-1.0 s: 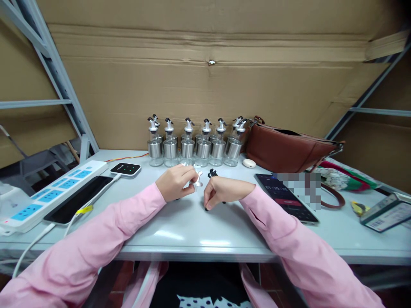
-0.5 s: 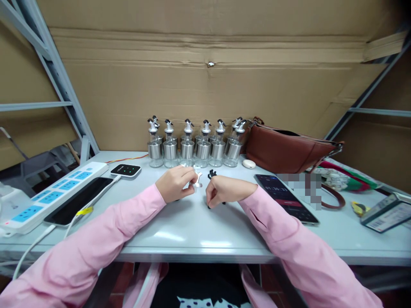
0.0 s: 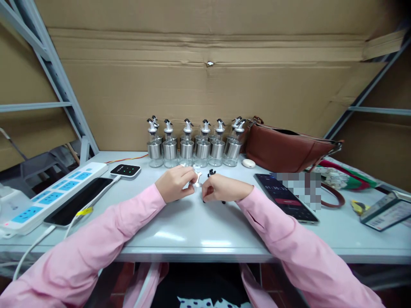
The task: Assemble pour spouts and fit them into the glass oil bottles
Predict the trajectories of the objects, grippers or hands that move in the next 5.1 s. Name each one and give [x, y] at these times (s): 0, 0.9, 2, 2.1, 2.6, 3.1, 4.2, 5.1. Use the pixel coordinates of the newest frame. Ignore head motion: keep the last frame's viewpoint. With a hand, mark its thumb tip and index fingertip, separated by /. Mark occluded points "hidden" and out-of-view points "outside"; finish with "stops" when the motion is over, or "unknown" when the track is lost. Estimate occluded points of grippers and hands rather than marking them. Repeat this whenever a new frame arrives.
silver pour spout body: [196, 179] [198, 175] [196, 174] [196, 174] [196, 174] [205, 160] [194, 176] [205, 162]
small black spout cap: [204, 201] [204, 167] [205, 166] [205, 167] [205, 168] [213, 155] [200, 168] [212, 156]
round black spout stopper: hidden hidden [176, 198] [176, 198] [176, 198] [176, 198] [185, 185] [197, 178]
left hand: [191, 182]/[193, 186] [192, 179]/[196, 182] [189, 174]/[195, 176] [189, 174]/[195, 176] [188, 171]/[195, 175] [189, 184]/[178, 183] [189, 165]/[181, 176] [191, 175]/[197, 174]
right hand: [206, 201]/[205, 203] [203, 164]/[205, 167] [206, 166]/[196, 164] [207, 165]/[196, 164] [207, 167]/[197, 167] [211, 153]/[211, 157] [200, 167]/[193, 169] [211, 156]/[206, 157]

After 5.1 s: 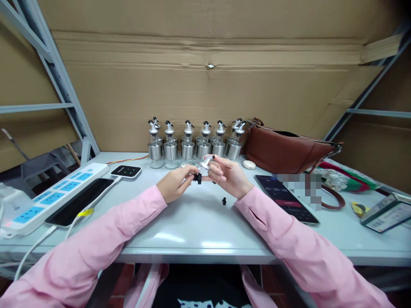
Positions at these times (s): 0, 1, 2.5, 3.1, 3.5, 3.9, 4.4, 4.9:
round black spout stopper: [198, 178] [199, 171] [197, 173] [197, 173] [197, 173] [194, 170] [194, 170] [193, 173]
left hand: [192, 176]/[198, 174] [195, 175]/[197, 174] [193, 178]/[200, 168] [192, 177]/[199, 168] [192, 176]/[200, 168] [193, 175]/[201, 161] [193, 174]/[193, 164] [192, 179]/[187, 180]
right hand: [212, 157]/[207, 158] [214, 154]/[211, 156] [208, 160]/[203, 162] [208, 160]/[203, 162] [207, 159]/[202, 163] [204, 162]/[203, 162] [196, 177]/[199, 169] [196, 181]/[194, 168]

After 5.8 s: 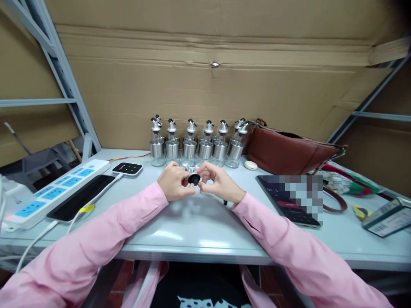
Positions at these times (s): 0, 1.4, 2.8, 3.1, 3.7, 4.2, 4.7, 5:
silver pour spout body: hidden [191, 167] [201, 172] [201, 172] stops
left hand: [192, 186]/[185, 188] [193, 176]/[197, 168] [199, 186]/[205, 181] [200, 186]/[205, 179] [202, 185]/[205, 177] stops
right hand: [199, 186]/[198, 177] [211, 168]/[204, 168] [206, 169]/[209, 168] [205, 170]/[208, 169] [205, 171]/[207, 169] [205, 170]/[207, 168] stops

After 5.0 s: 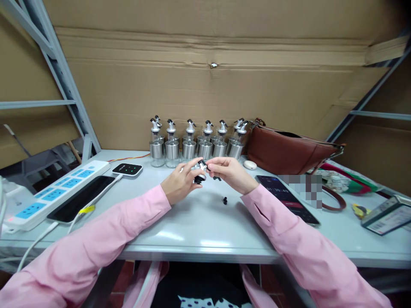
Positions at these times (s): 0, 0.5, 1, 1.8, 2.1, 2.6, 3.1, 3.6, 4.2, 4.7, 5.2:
silver pour spout body: [201, 169] [205, 171] [207, 172] [207, 173] [206, 174] [205, 173] [218, 167] [233, 163] [234, 161] [234, 156] [232, 149]
round black spout stopper: [199, 179] [200, 183] [202, 185] [200, 187] [201, 188] [201, 186] [218, 173] [234, 171] [235, 169] [232, 163] [224, 156]
black spout lever: [203, 163] [207, 166] [210, 168] [210, 170] [209, 170] [208, 167] [218, 159] [233, 156] [234, 154] [236, 150] [238, 144]
glass oil bottle with steel sleeve: hidden hidden hidden hidden hidden hidden hidden hidden hidden [193, 96] [204, 183]
left hand: [203, 184]/[206, 174] [206, 190]/[209, 176] [207, 192]/[209, 180] [205, 193]/[208, 182] [207, 195]/[207, 182] [207, 192]/[207, 181] [189, 151]/[187, 137] [179, 122]/[174, 120] [182, 122]/[182, 125] [186, 54]/[189, 49] [217, 149]/[210, 148]
right hand: [208, 168]/[205, 165] [212, 170]/[202, 172] [214, 175]/[202, 174] [213, 176]/[202, 174] [212, 177]/[202, 176] [211, 174]/[200, 174] [217, 154]/[217, 163] [228, 149]/[232, 162] [230, 145]/[231, 159] [234, 142]/[230, 153] [228, 146]/[233, 131]

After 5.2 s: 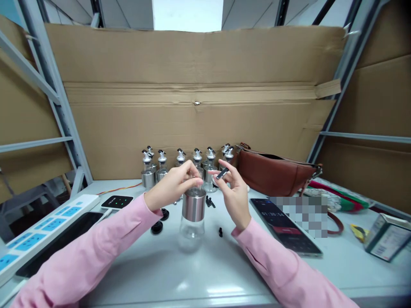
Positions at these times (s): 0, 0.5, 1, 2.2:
silver pour spout body: [218, 178] [203, 173] [201, 182] [200, 184]
round black spout stopper: [210, 186] [200, 179] [201, 189] [200, 191]
black spout lever: [223, 173] [210, 166] [202, 174] [202, 174]
glass oil bottle with steel sleeve: [193, 216] [197, 219] [197, 224] [195, 221]
left hand: [203, 179]/[197, 179] [205, 195]/[194, 179] [210, 205]/[194, 182] [207, 199]/[193, 191]
right hand: [213, 175]/[217, 161] [202, 166]/[204, 169] [199, 179]/[197, 179] [207, 179]/[212, 165]

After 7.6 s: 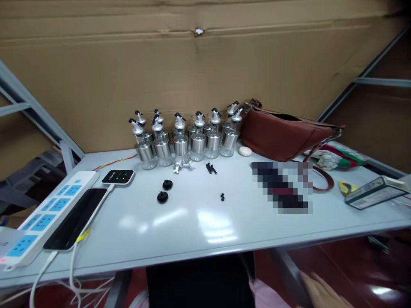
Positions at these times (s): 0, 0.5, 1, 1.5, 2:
round black spout stopper: [162, 197] [162, 197] [162, 197] [169, 202] [193, 202]

